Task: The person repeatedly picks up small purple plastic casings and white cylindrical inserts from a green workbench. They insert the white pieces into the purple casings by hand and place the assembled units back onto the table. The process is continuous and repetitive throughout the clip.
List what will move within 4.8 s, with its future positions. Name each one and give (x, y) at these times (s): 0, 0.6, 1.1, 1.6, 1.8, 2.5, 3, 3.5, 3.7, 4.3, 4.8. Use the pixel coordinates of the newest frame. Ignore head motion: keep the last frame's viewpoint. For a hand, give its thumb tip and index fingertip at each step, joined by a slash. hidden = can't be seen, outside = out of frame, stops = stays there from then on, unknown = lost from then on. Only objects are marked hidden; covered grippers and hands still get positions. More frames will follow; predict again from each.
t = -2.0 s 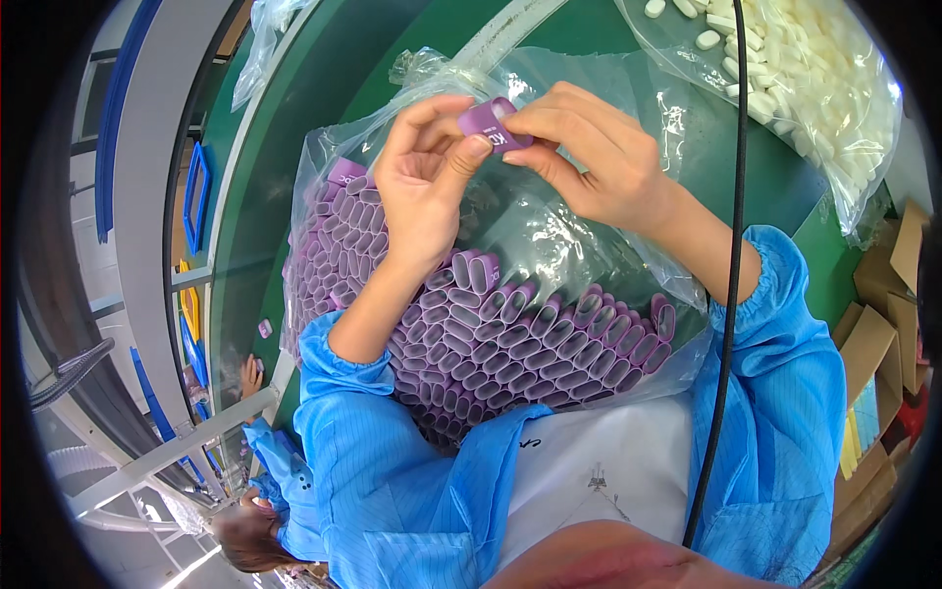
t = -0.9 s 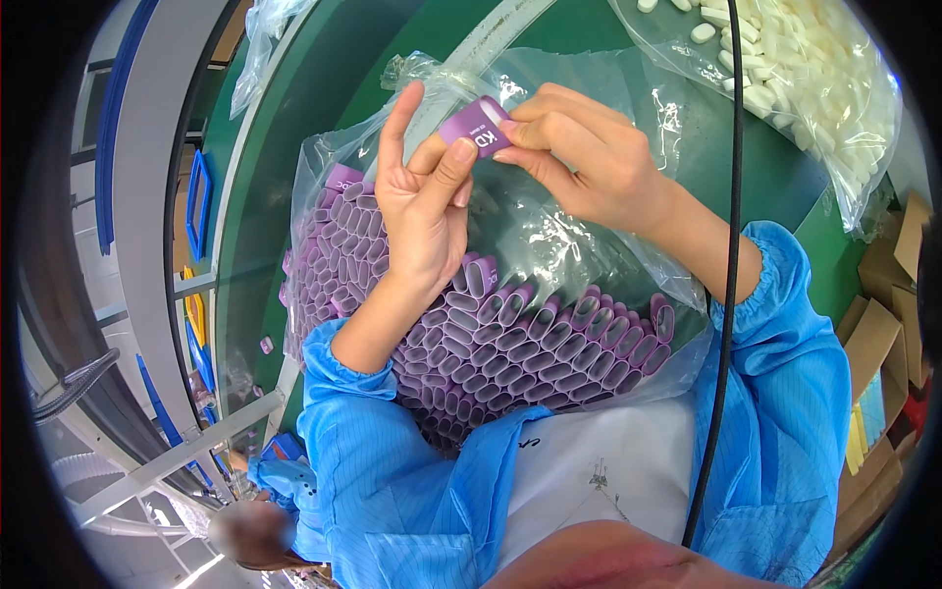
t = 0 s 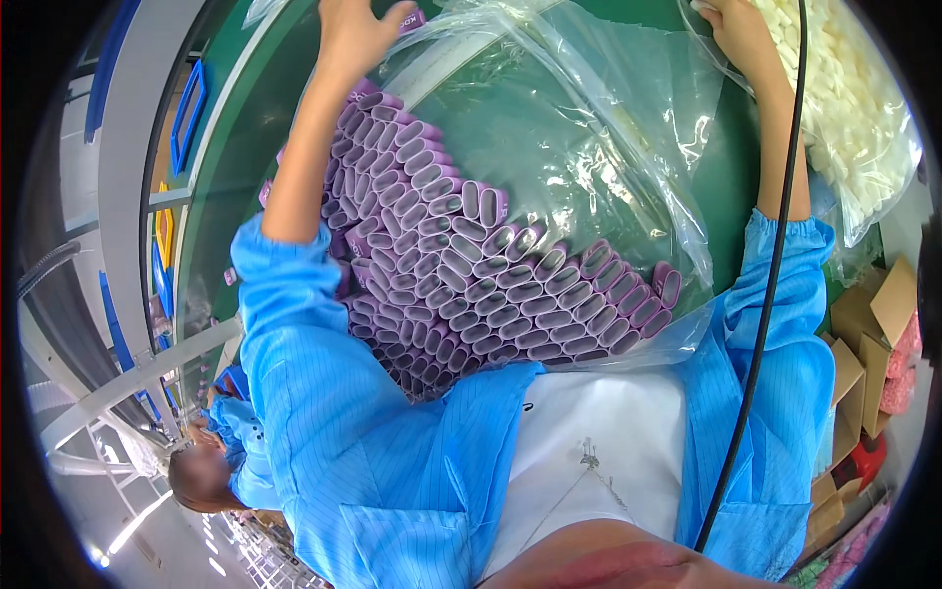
purple plastic casing: (411, 21) (355, 51) (355, 51) (355, 51) (355, 51) hidden hidden hidden hidden hidden hidden
purple plastic casing: hidden (497, 193) (527, 71) (536, 72) (543, 68) (405, 8) (405, 8) (405, 8) (405, 8) (405, 8) hidden
purple plastic casing: hidden hidden hidden hidden hidden hidden (494, 22) (535, 41) (536, 43) (551, 37) (410, 9)
white plastic insert: (699, 6) outside (547, 62) (541, 60) (548, 60) hidden hidden hidden hidden hidden hidden
white plastic insert: hidden hidden hidden hidden hidden (709, 1) (546, 26) (548, 46) (548, 49) (542, 36) hidden
left hand: (408, 9)/outside (512, 199)/(494, 186) (539, 89)/(538, 57) (535, 88)/(533, 54) (533, 79)/(533, 49) (444, 97)/(426, 80) (492, 44)/(491, 29) (527, 63)/(528, 42) (526, 62)/(529, 46) (515, 45)/(534, 45) (415, 4)/(397, 0)
right hand: (704, 11)/(699, 5) outside (565, 69)/(555, 56) (567, 79)/(564, 67) (576, 70)/(575, 53) (710, 4)/(720, 4) (572, 27)/(565, 10) (560, 67)/(566, 52) (558, 77)/(574, 65) (552, 62)/(562, 52) (727, 43)/(728, 32)

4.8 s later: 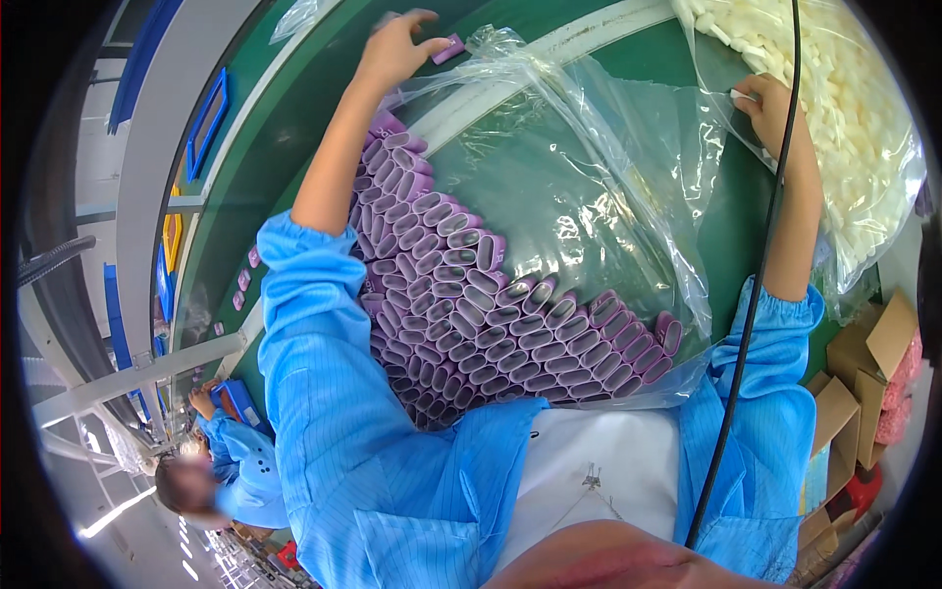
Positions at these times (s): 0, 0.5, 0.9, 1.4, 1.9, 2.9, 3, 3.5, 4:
purple plastic casing: hidden (448, 105) (557, 104) (569, 122) (565, 121) (444, 75) stops
purple plastic casing: hidden hidden hidden hidden hidden hidden (587, 297) (584, 184) (599, 180)
white plastic insert: (739, 96) (689, 38) (587, 89) (583, 107) (573, 107) hidden hidden hidden hidden
left hand: (449, 41)/(432, 35) (445, 102)/(443, 86) (541, 113)/(546, 83) (552, 128)/(560, 100) (541, 122)/(553, 98) (602, 325)/(600, 283) (601, 324)/(602, 283) (597, 199)/(601, 176) (598, 191)/(614, 161)
right hand: (739, 99)/(741, 88) (691, 57)/(693, 44) (599, 101)/(595, 91) (592, 133)/(592, 116) (581, 142)/(596, 127) (785, 127)/(783, 120) (782, 129)/(779, 117) (621, 181)/(621, 164) (633, 191)/(628, 177)

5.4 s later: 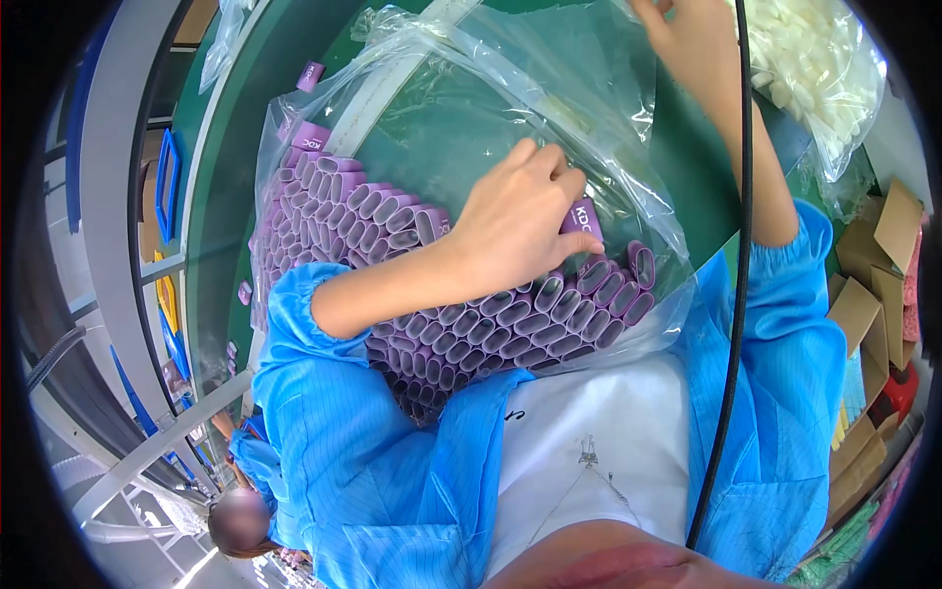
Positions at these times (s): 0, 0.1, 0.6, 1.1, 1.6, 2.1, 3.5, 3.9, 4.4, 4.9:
purple plastic casing: (581, 221) (572, 198) (548, 169) (548, 159) (295, 57) (323, 78) hidden hidden hidden hidden
purple plastic casing: hidden hidden hidden hidden hidden hidden (524, 61) (317, 61) (319, 89) (319, 89)
purple plastic casing: hidden hidden hidden hidden hidden hidden hidden hidden (595, 207) (561, 180)
white plastic insert: hidden (590, 34) (563, 165) (562, 158) hidden hidden hidden hidden hidden hidden
white plastic insert: hidden hidden hidden hidden hidden hidden hidden hidden (599, 107) (563, 177)
left hand: (586, 224)/(564, 193) (584, 213)/(566, 180) (580, 185)/(569, 129) (576, 174)/(568, 114) (309, 49)/(303, 42) (605, 234)/(622, 213) (495, 88)/(506, 65) (314, 36)/(306, 18) (565, 230)/(576, 193) (571, 193)/(571, 134)
right hand: outside (609, 51)/(607, 38) (586, 178)/(581, 159) (575, 187)/(575, 161) (717, 18)/(722, 14) (702, 16)/(707, 8) (657, 128)/(671, 95) outside (622, 128)/(626, 113) (591, 199)/(579, 183)

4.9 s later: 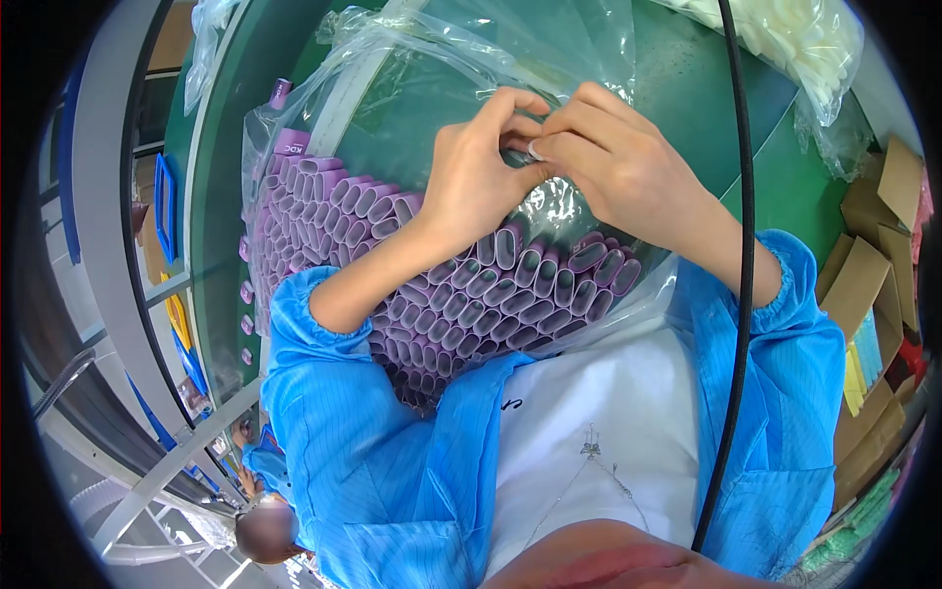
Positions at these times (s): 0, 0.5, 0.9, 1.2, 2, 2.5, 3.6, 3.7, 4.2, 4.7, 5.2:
purple plastic casing: (525, 149) (520, 153) (516, 145) (465, 72) (291, 78) (291, 78) (291, 78) (291, 78) hidden hidden hidden
purple plastic casing: hidden hidden hidden hidden (565, 245) (514, 147) (505, 152) (512, 152) (297, 55) (286, 82) (286, 82)
purple plastic casing: hidden hidden hidden hidden hidden hidden hidden hidden hidden (567, 263) (499, 120)
white plastic insert: (536, 149) (534, 151) (529, 143) (480, 79) hidden hidden hidden hidden hidden hidden hidden
left hand: (550, 166)/(542, 106) (549, 163)/(540, 115) (542, 158)/(538, 114) (463, 93)/(456, 58) (582, 266)/(577, 221) (541, 165)/(542, 136) (554, 168)/(553, 140) (554, 170)/(555, 141) (296, 51)/(287, 34) (584, 266)/(579, 229) (533, 138)/(532, 107)
right hand: (569, 168)/(552, 153) (561, 173)/(547, 155) (556, 177)/(538, 149) (618, 7)/outside outside (559, 167)/(547, 151) (570, 169)/(547, 148) (567, 170)/(543, 151) outside outside (555, 105)/(545, 93)

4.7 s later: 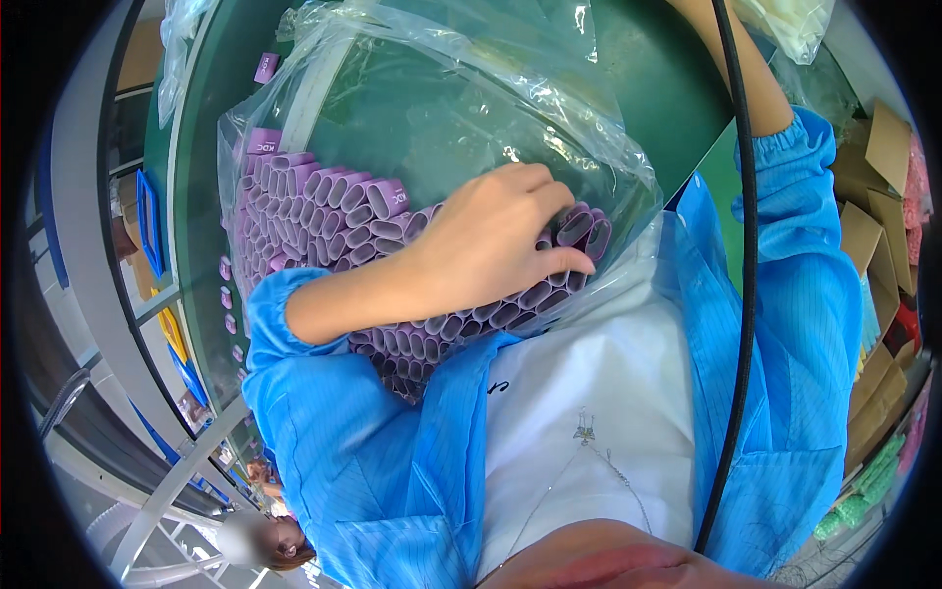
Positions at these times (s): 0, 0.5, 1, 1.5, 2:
purple plastic casing: (546, 236) (466, 96) (489, 95) (495, 89) (509, 97)
white plastic insert: hidden (485, 88) (500, 88) (508, 85) (521, 94)
left hand: (564, 238)/(556, 200) (502, 111)/(499, 80) (511, 103)/(511, 73) (505, 99)/(510, 61) (513, 105)/(523, 71)
right hand: outside (519, 74)/(507, 63) (536, 93)/(518, 83) (553, 108)/(524, 74) (547, 105)/(531, 83)

